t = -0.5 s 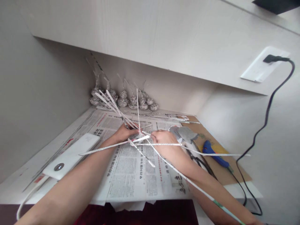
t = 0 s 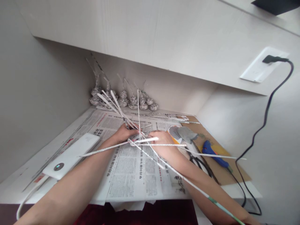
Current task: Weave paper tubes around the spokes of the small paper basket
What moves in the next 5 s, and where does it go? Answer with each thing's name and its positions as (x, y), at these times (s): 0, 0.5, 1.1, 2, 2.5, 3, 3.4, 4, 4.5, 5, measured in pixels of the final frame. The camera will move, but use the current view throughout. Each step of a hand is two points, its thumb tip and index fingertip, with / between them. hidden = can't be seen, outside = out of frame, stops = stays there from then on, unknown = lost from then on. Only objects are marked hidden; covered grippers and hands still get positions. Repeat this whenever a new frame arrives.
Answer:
small woven paper basket with spokes: (137, 138) (137, 138) (137, 137) (136, 138) (136, 135) (135, 130) (134, 127) (142, 136) (144, 137) (146, 139)
right hand: (151, 140)/(152, 146) (149, 133)/(149, 135) (145, 133)/(144, 133) (144, 133)/(143, 133) (148, 129)/(146, 128) (147, 135)/(148, 127) (158, 114)/(159, 112) (146, 134)/(144, 132) (142, 141)/(143, 135) (147, 132)/(150, 131)

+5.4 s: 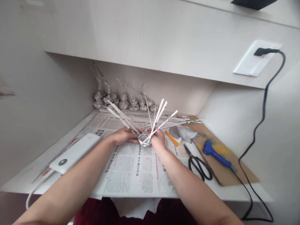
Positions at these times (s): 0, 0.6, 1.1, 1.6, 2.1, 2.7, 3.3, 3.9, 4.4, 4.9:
small woven paper basket with spokes: (144, 139) (142, 141) (142, 140) (142, 141) (143, 142) (147, 143) (148, 144) (147, 142) (145, 139) (143, 140)
left hand: (140, 137)/(144, 133) (142, 132)/(140, 133) (141, 135)/(139, 133) (142, 134)/(141, 134) (143, 136)/(143, 134) (146, 136)/(147, 135) (146, 137)/(149, 137) (144, 136)/(149, 133) (141, 132)/(146, 130) (142, 133)/(143, 133)
right hand: (146, 132)/(149, 130) (143, 134)/(145, 132) (143, 135)/(145, 132) (144, 135)/(146, 134) (148, 131)/(149, 130) (153, 126)/(159, 122) (155, 123)/(158, 124) (152, 125)/(154, 128) (147, 130)/(150, 134) unknown

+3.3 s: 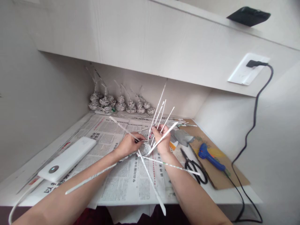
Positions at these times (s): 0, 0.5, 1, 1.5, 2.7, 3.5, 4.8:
small woven paper basket with spokes: (145, 149) (144, 146) (143, 143) (140, 144) stops
left hand: (143, 141)/(146, 141) (141, 140)/(146, 137) (138, 136)/(143, 134) (140, 137)/(140, 137) (142, 135)/(141, 136) (142, 135)/(141, 134) (139, 136)/(139, 136)
right hand: (152, 127)/(156, 128) (150, 129)/(151, 132) (145, 134)/(148, 138) unknown

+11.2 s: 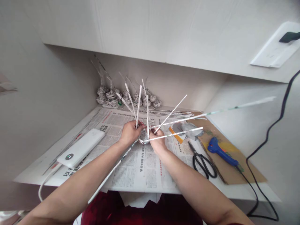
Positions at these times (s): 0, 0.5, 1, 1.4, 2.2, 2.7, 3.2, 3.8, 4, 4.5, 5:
left hand: (145, 126)/(143, 126) (145, 129)/(144, 128) (145, 132)/(145, 128) (139, 135)/(144, 128) (148, 130)/(144, 128) (145, 129)/(144, 128) (143, 127)/(142, 125) (147, 128)/(146, 127) (148, 128)/(147, 128) (143, 125)/(143, 126) (143, 125)/(142, 125)
right hand: (147, 128)/(146, 128) (147, 130)/(146, 132) (146, 130)/(146, 132) (147, 130)/(146, 132) (146, 130)/(146, 131) (148, 129)/(148, 129) (149, 128)/(149, 127) (154, 124)/(155, 127) (156, 124)/(158, 124) (152, 125)/(152, 125) (148, 128)/(149, 125)

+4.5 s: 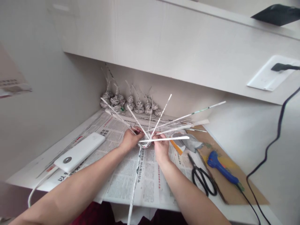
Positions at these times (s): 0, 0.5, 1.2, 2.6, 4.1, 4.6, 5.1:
small woven paper basket with spokes: (145, 141) (144, 142) (144, 144) (144, 147) (143, 147) (144, 144) (145, 143)
left hand: (144, 133)/(144, 133) (144, 133)/(143, 132) (146, 135)/(145, 135) (145, 139)/(146, 137) (144, 138)/(145, 139) (147, 136)/(146, 135) (147, 134)/(147, 133)
right hand: (153, 133)/(153, 133) (149, 136)/(150, 134) (154, 136)/(153, 134) (151, 140)/(150, 140) (148, 141)/(147, 140) (154, 134)/(158, 132) (154, 131)/(155, 131)

